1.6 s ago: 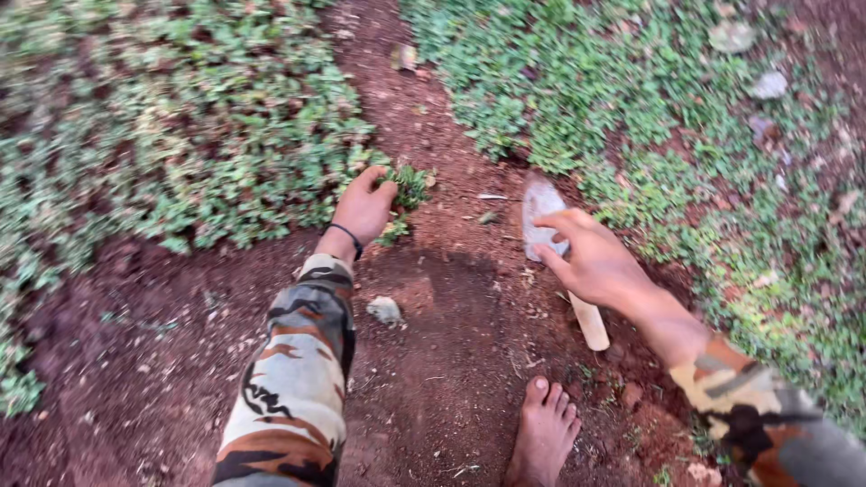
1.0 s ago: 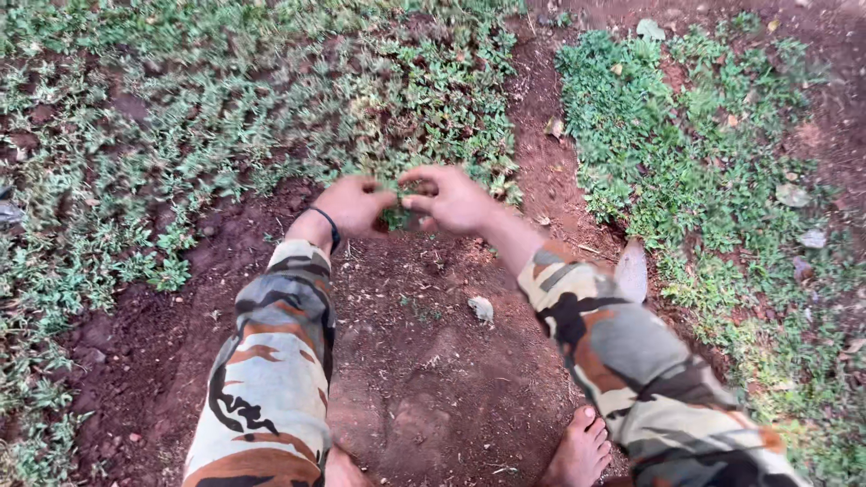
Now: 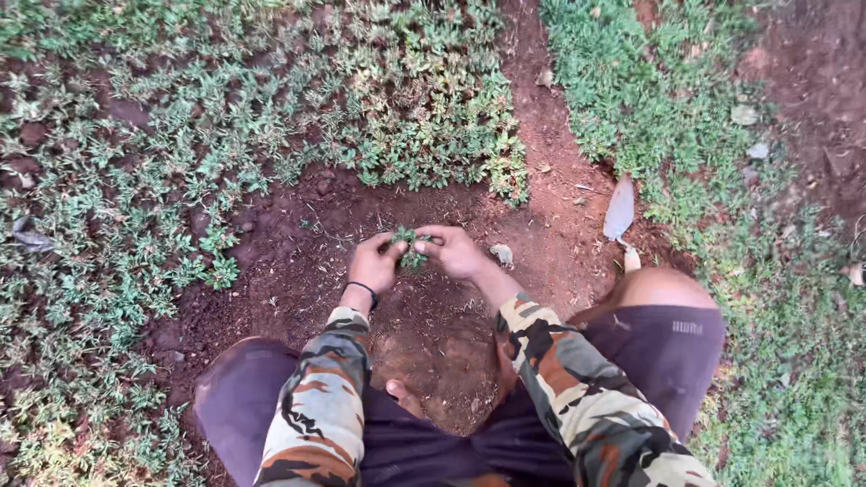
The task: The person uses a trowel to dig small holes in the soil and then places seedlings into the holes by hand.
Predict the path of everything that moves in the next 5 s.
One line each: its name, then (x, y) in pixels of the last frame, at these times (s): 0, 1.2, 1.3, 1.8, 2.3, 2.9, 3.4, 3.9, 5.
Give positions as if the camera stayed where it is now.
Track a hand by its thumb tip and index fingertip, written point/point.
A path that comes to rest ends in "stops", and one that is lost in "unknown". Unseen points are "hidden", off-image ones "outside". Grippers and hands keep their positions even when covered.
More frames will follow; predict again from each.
small clump of green seedlings: (410, 250) (415, 236) (431, 238) (445, 249) (436, 251) (415, 211) (387, 216) (379, 227) (356, 202)
left hand: (403, 245)/(400, 239) (406, 230)/(402, 226) (390, 224)/(387, 224) (399, 199)/(393, 200) (383, 206)/(374, 193) (381, 192)/(374, 191) (384, 216)/(379, 209) (378, 226)/(378, 223) (356, 206)/(348, 201)
right hand: (420, 248)/(415, 232) (425, 232)/(418, 221) (434, 228)/(431, 217) (451, 240)/(449, 230) (444, 242)/(443, 231) (423, 205)/(427, 193) (392, 210)/(392, 200) (385, 200)/(380, 192) (361, 179)/(360, 170)

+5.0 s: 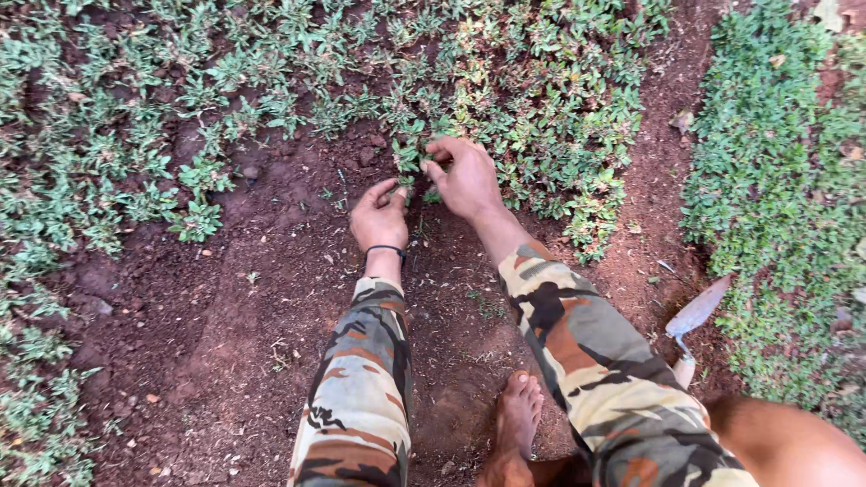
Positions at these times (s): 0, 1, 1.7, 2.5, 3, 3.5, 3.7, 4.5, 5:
metal trowel with wooden handle: (685, 323) (685, 323) (708, 327) (663, 311) (662, 258) (652, 308) (653, 298) (680, 290) (661, 293)
left hand: (402, 192)/(393, 182) (552, 238)/(551, 228) (683, 294)/(653, 275) (640, 291)/(626, 288) (655, 234)/(642, 227) (635, 287)/(614, 277) (636, 277)/(616, 266) (659, 268)/(643, 259) (643, 271)/(623, 260)
right hand: (426, 167)/(428, 154) (722, 311)/(715, 309) (715, 384)/(726, 353) (729, 368)/(723, 345) (705, 298)/(701, 281) (689, 357)/(687, 338) (693, 339)/(690, 321) (726, 341)/(713, 319) (689, 335)/(687, 320)

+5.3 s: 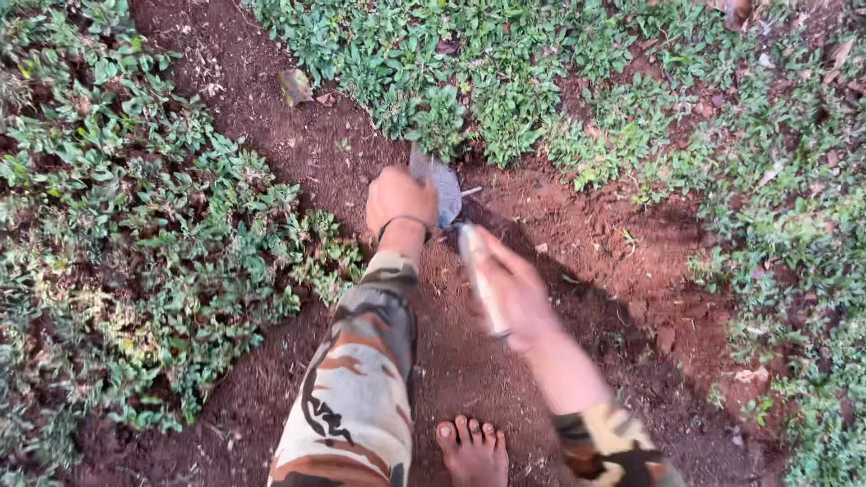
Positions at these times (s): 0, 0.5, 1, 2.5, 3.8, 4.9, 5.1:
metal trowel with wooden handle: (447, 210) (479, 181) (475, 241) (464, 245) stops
leafy clump of green seedlings: (436, 126) (436, 126) (436, 126) (306, 173) outside outside (159, 479)
left hand: (434, 190)/(423, 196) (459, 170)/(444, 183) (442, 253)/(432, 252) (303, 357)/(297, 347) (124, 461)/(139, 446) (174, 449)/(178, 437) (176, 447)/(181, 439)
right hand: (480, 257)/(475, 231) (496, 242)/(503, 198) (517, 271)/(513, 241) (315, 196)/(331, 159) outside/(114, 473) (144, 478)/(142, 454) (160, 459)/(160, 440)

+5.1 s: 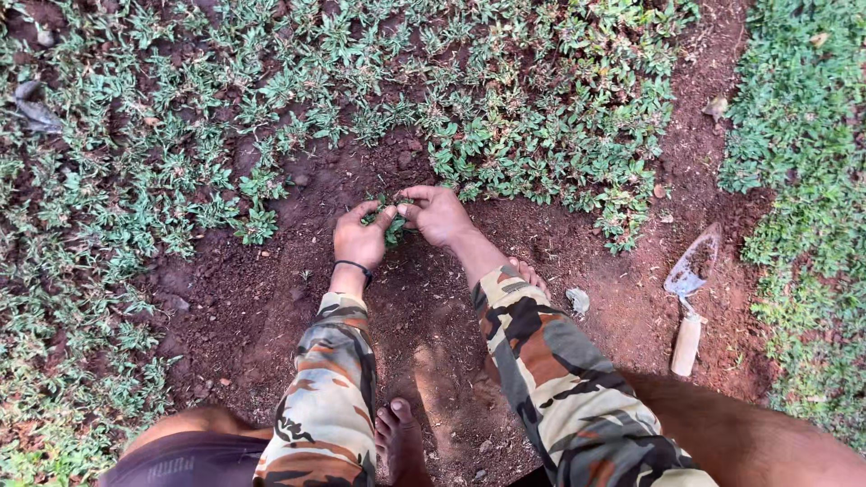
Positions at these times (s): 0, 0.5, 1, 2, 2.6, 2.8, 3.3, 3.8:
leafy clump of green seedlings: (390, 219) (394, 232) (377, 219) (397, 211) (399, 210) (401, 206) (391, 201) (389, 203)
left hand: (393, 209)/(382, 205) (395, 238)/(394, 230) (384, 200)/(382, 196) (402, 201)/(399, 183) (400, 201)/(398, 191) (398, 196)/(395, 187) (385, 185)/(378, 176) (387, 187)/(378, 177)
right hand: (398, 208)/(398, 195) (404, 235)/(397, 230) (442, 183)/(437, 164) (402, 183)/(400, 172) (408, 194)/(407, 182) (412, 185)/(410, 175) (433, 143)/(434, 125) (419, 148)/(422, 143)

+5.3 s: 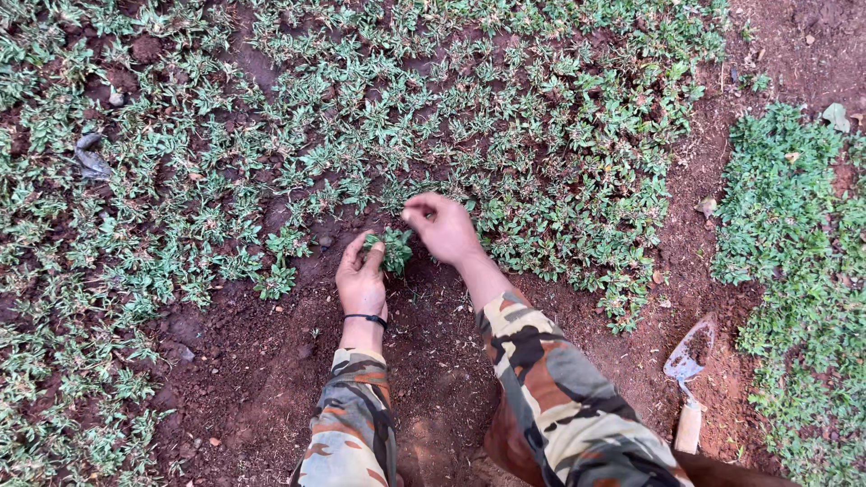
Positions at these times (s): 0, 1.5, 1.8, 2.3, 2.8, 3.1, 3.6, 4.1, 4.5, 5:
leafy clump of green seedlings: (391, 249) (391, 276) (389, 264) (387, 255) (388, 261) (390, 262) (376, 260) (376, 259) (382, 253) (402, 224)
left hand: (382, 243)/(368, 230) (391, 280)/(380, 282) (391, 271)/(375, 270) (383, 268)/(377, 263) (393, 270)/(387, 263) (395, 263)/(389, 262) (378, 254)/(373, 256) (382, 257)/(377, 254) (393, 260)/(381, 245) (394, 270)/(384, 255)
right hand: (402, 217)/(405, 206) (432, 239)/(426, 233) (412, 217)/(411, 205) (411, 217)/(414, 212) (389, 262)/(389, 257) (397, 252)/(399, 254) (446, 216)/(442, 209) (418, 240)/(424, 231) (405, 232)/(418, 227) (403, 226)/(403, 211)

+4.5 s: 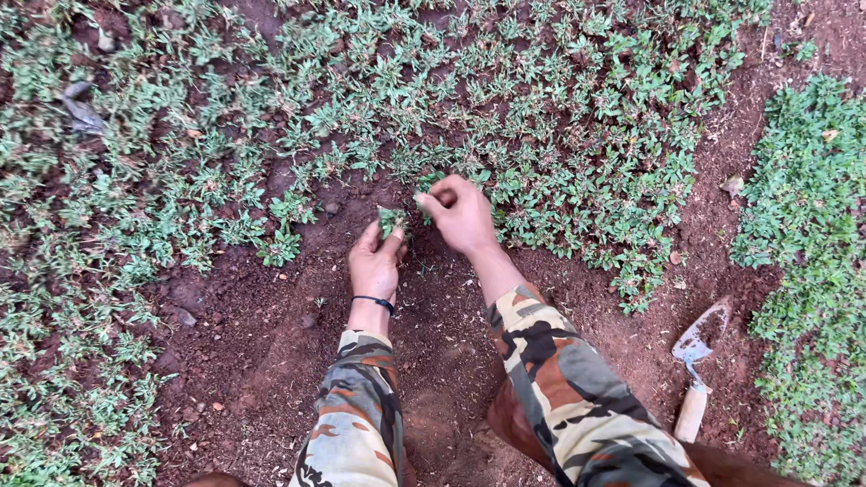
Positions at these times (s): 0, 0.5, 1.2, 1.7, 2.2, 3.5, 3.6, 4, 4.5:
metal trowel with wooden handle: (693, 349) (693, 349) (693, 349) (693, 349) (693, 349) (726, 408) (716, 400) (715, 390) (724, 394)
leafy clump of green seedlings: (391, 222) (413, 192) hidden hidden hidden hidden hidden hidden hidden
left hand: (403, 230)/(391, 213) (403, 240)/(393, 224) (392, 240)/(392, 230) (478, 247)/(469, 235) (615, 314)/(614, 305) (699, 365)/(672, 350) (687, 355)/(656, 338) (683, 338)/(667, 337) (700, 342)/(677, 333)
right hand: (418, 200)/(430, 196) (414, 194)/(415, 178) (384, 218)/(385, 215) (501, 248)/(504, 227) (782, 350)/(775, 342) (785, 478)/(763, 448) (787, 470)/(764, 442) (786, 458)/(765, 431) (786, 461)/(767, 430)

